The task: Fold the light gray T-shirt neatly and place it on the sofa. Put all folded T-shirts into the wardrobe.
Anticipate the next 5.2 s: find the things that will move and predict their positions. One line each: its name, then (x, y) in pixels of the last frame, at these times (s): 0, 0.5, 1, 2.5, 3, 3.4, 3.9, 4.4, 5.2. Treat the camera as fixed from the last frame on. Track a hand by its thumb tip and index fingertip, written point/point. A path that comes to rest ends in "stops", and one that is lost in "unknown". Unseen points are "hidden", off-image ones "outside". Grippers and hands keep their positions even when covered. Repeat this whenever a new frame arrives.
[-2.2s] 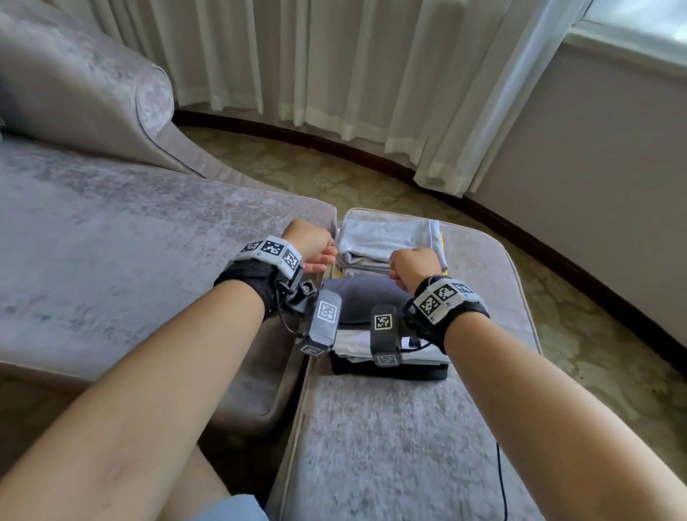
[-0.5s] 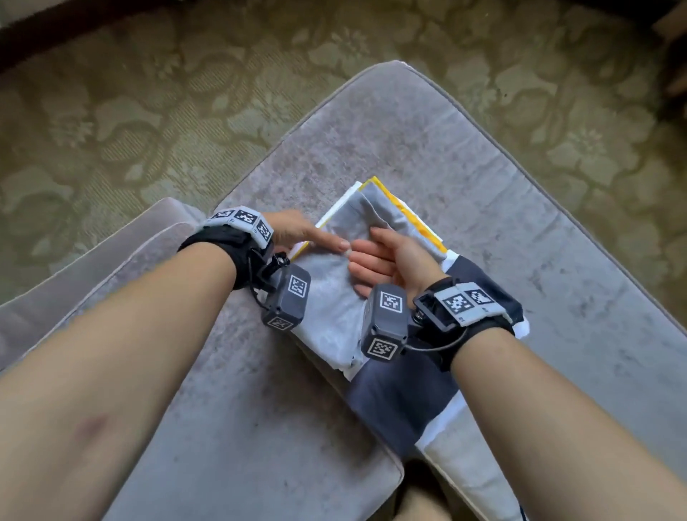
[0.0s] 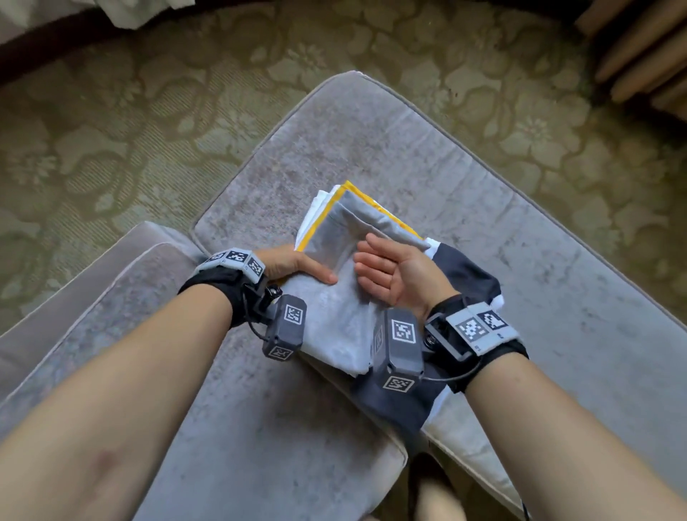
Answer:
stack of folded T-shirts: (374, 301) (391, 312) (388, 305) hidden hidden hidden hidden hidden hidden
left hand: (338, 287)/(342, 277) (338, 300)/(338, 292) (342, 284)/(338, 284) unknown
right hand: (367, 236)/(359, 247) (437, 317)/(485, 304) (413, 327)/(413, 330) unknown

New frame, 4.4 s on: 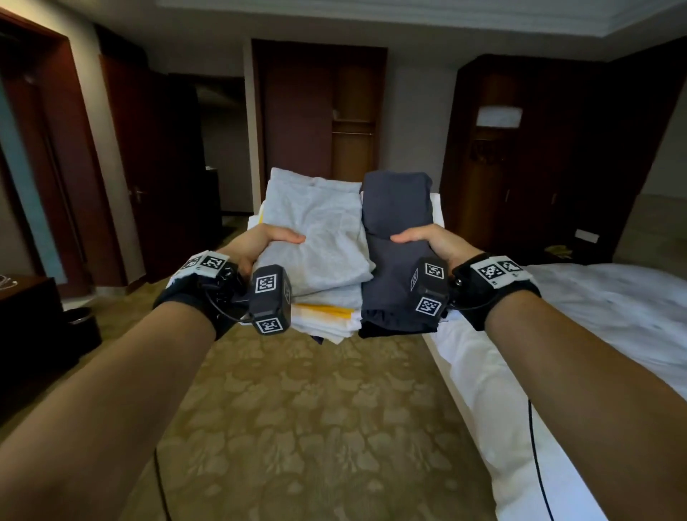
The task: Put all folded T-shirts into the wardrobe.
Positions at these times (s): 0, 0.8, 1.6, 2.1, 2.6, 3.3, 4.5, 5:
stack of folded T-shirts: (348, 250) (366, 193) (370, 172) (366, 163) (358, 158) (353, 137) hidden hidden
left hand: (309, 242)/(303, 244) (353, 189)/(346, 193) (362, 169)/(360, 171) (360, 161)/(357, 163) (353, 156)/(351, 157) (348, 136)/(347, 135) unknown
right hand: (392, 240)/(388, 244) (382, 188)/(381, 190) (380, 169)/(379, 171) (374, 160)/(373, 161) (365, 156)/(364, 156) (359, 136)/(359, 135) unknown

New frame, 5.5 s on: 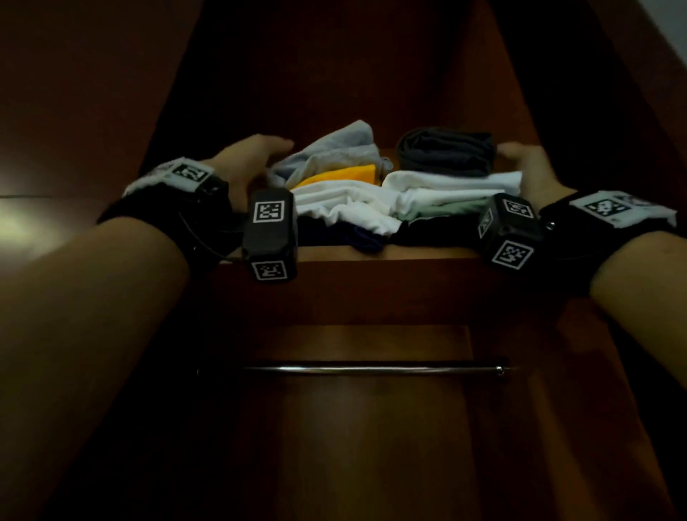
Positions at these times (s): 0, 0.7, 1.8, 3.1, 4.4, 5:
stack of folded T-shirts: (384, 191) (398, 195) (405, 222) (450, 217) (344, 228) (350, 224)
left hand: (299, 150)/(303, 175) (371, 257)/(353, 139) (374, 239)/(366, 203) (435, 196)/(421, 217) (327, 231)/(309, 242) unknown
right hand: (480, 154)/(463, 175) (454, 254)/(419, 144) (465, 231)/(450, 199) (482, 191)/(463, 182) (347, 231)/(358, 218) unknown

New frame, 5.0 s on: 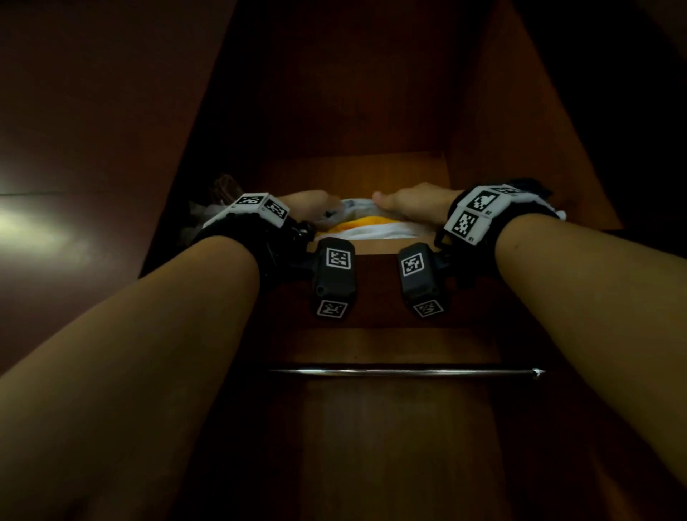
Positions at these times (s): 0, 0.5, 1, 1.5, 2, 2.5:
stack of folded T-shirts: (379, 220) (384, 217) (415, 218) (429, 219) (439, 214) (437, 213)

